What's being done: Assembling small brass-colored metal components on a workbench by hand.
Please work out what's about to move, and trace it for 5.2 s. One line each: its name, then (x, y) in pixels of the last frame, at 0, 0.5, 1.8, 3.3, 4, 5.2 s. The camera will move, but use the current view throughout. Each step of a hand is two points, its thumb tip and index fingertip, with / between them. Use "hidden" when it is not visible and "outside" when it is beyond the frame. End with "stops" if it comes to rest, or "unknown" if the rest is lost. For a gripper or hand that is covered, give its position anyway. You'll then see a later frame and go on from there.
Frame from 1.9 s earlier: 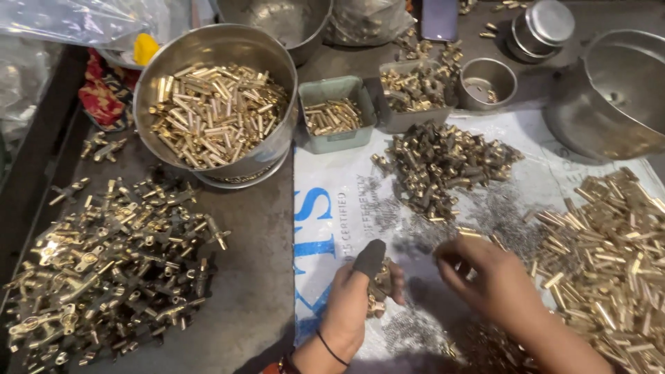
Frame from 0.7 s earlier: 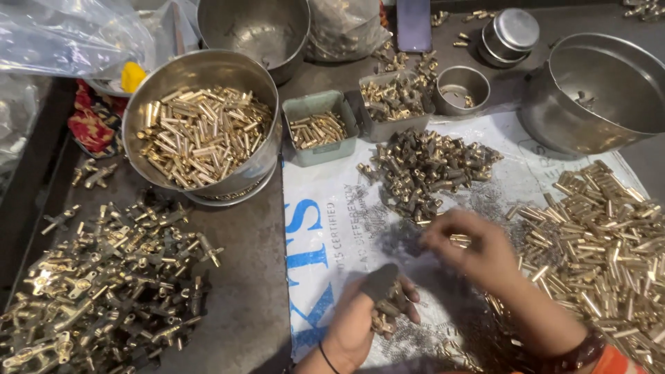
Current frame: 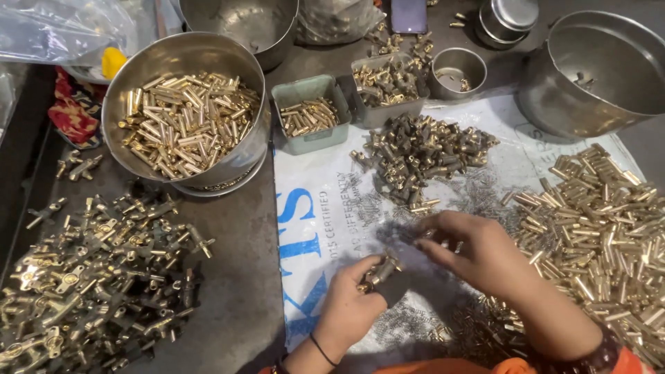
handful of brass fittings: (379, 274) (378, 271) (379, 275) (385, 316) (366, 292) (374, 309)
left hand: (398, 288)/(398, 268) (390, 282)/(388, 260) (398, 284)/(405, 273) (399, 299)/(405, 293) (361, 254)/(382, 272) (377, 260)/(394, 283)
right hand: (420, 247)/(417, 228) (431, 280)/(429, 267) (441, 209)/(431, 190) (417, 307)/(406, 284) (460, 330)/(450, 314) (403, 301)/(401, 288)

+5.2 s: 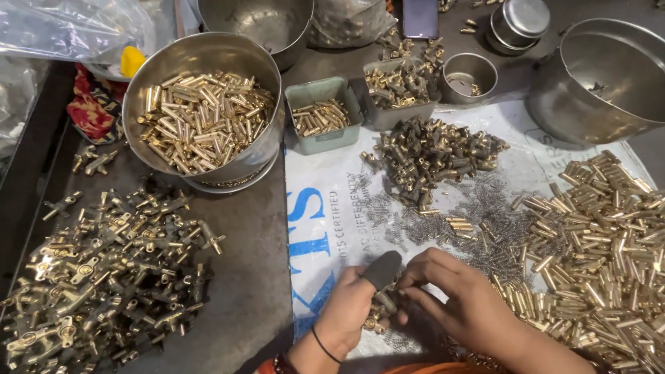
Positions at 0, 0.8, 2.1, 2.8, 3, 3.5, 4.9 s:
handful of brass fittings: (381, 306) (382, 313) (402, 272) (395, 274) (395, 275) (387, 255) (406, 275)
left hand: (386, 258)/(402, 281) (399, 280)/(408, 295) (422, 270)/(430, 254) (409, 275)/(415, 254) (411, 275)/(417, 258) (388, 258)/(405, 252) (410, 292)/(418, 276)
right hand: (411, 298)/(409, 286) (414, 309)/(417, 295) (453, 187)/(457, 164) (470, 193)/(469, 175) (481, 188)/(479, 175) (429, 244)/(424, 228) (444, 266)/(442, 250)

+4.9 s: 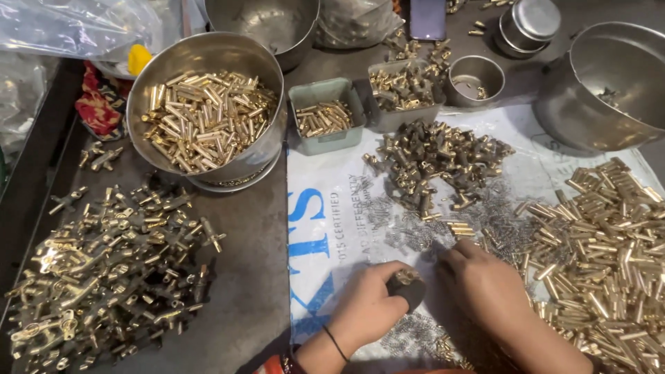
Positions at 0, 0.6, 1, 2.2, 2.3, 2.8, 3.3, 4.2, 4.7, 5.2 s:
handful of brass fittings: (402, 279) (404, 278) (401, 275) (401, 274) (398, 271) (402, 280) (404, 286) (401, 292) (415, 283) (418, 288)
left hand: (406, 297)/(414, 280) (405, 295)/(411, 279) (405, 293)/(417, 267) (408, 289)/(418, 270) (409, 286)/(414, 271) (407, 295)/(412, 280) (417, 295)/(423, 298) (397, 267)/(419, 291) (405, 248)/(425, 271) (411, 266)/(421, 272)
right hand: (442, 272)/(441, 255) (431, 276)/(428, 258) (459, 269)/(444, 260) (461, 228)/(455, 211) (462, 231)/(460, 214) (426, 269)/(415, 262) (424, 282)/(420, 273) (468, 327)/(456, 303) (448, 290)/(451, 279) (439, 293)/(444, 278)

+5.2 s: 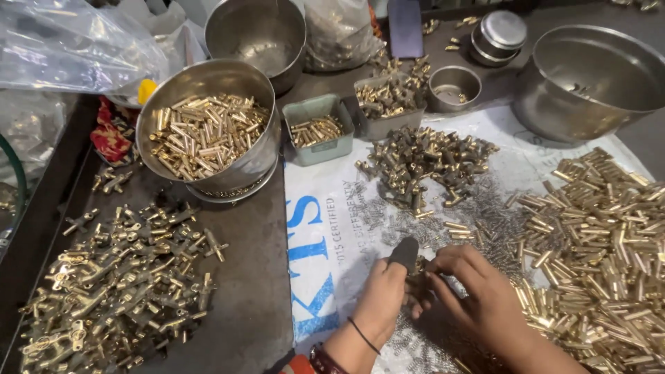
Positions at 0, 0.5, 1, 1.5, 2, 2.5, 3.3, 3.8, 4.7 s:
handful of brass fittings: (416, 283) (406, 281) (406, 256) (408, 270) (427, 288) (420, 271) (425, 281) (434, 292) (411, 299)
small brass pin: hidden hidden hidden hidden hidden (422, 215) (438, 272) (444, 285) hidden
left hand: (406, 260)/(418, 266) (406, 257)/(411, 278) (419, 274)/(423, 249) (419, 283)/(426, 267) (434, 302)/(441, 285) (432, 296)/(447, 272) (431, 298)/(441, 279) (435, 313)/(444, 307) (419, 267)/(428, 286)
right hand: (435, 282)/(437, 266) (437, 195)/(436, 184) (443, 214)/(435, 204) (433, 209)/(437, 203) (443, 286)/(440, 279) (435, 220)/(434, 209) (453, 265)/(446, 257) (454, 280)/(451, 275) (479, 323)/(469, 306)

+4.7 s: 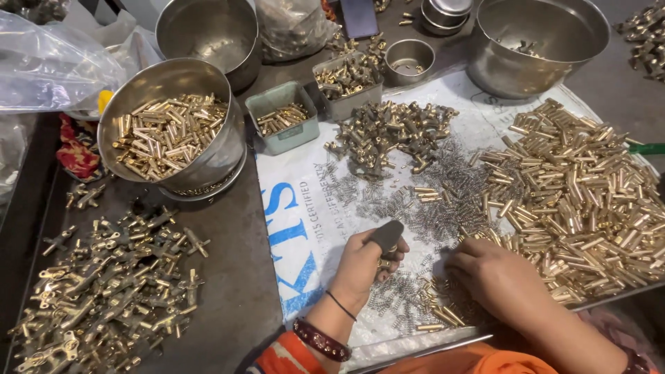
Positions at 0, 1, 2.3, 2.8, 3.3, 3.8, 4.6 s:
handful of brass fittings: (387, 263) (385, 262) (372, 255) (355, 219) (388, 250) (385, 244) (380, 233)
left hand: (391, 232)/(401, 249) (387, 230)/(402, 257) (376, 229)/(386, 231) (370, 232)/(371, 212) (400, 259)/(402, 238) (400, 256)/(403, 237) (392, 243)/(396, 229)
right hand: (452, 275)/(442, 262) (445, 265)/(447, 246) (426, 163)/(428, 151) (431, 269)/(421, 259) (417, 242)/(409, 229) (411, 242)/(405, 237) (430, 186)/(421, 176)

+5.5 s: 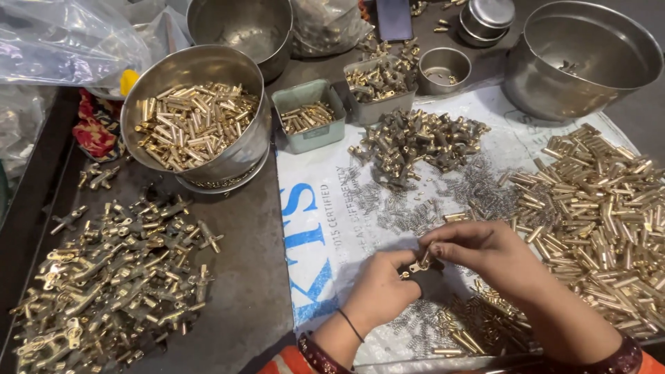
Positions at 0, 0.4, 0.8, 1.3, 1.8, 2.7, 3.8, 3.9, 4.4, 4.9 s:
handful of brass fittings: (415, 270) (411, 293) (395, 277) (394, 271) (389, 279) (386, 254) (405, 270) (401, 266) (404, 257) (407, 272)
left hand: (425, 281)/(428, 265) (427, 264)/(435, 281) (406, 253)/(419, 254) (390, 234)/(410, 257) (384, 241)/(396, 244) (401, 252)/(408, 236) (421, 277)/(425, 258) (419, 276)/(424, 258) (423, 269)/(428, 253) (424, 281)/(426, 262)
right hand: (438, 251)/(425, 241) (435, 268)/(418, 254) (436, 204)/(428, 195) (431, 213)/(427, 206) (410, 262)/(411, 249) (440, 209)/(429, 187) (428, 261)/(420, 250) (425, 266)/(418, 255) (459, 224)/(452, 209) (441, 267)/(428, 256)

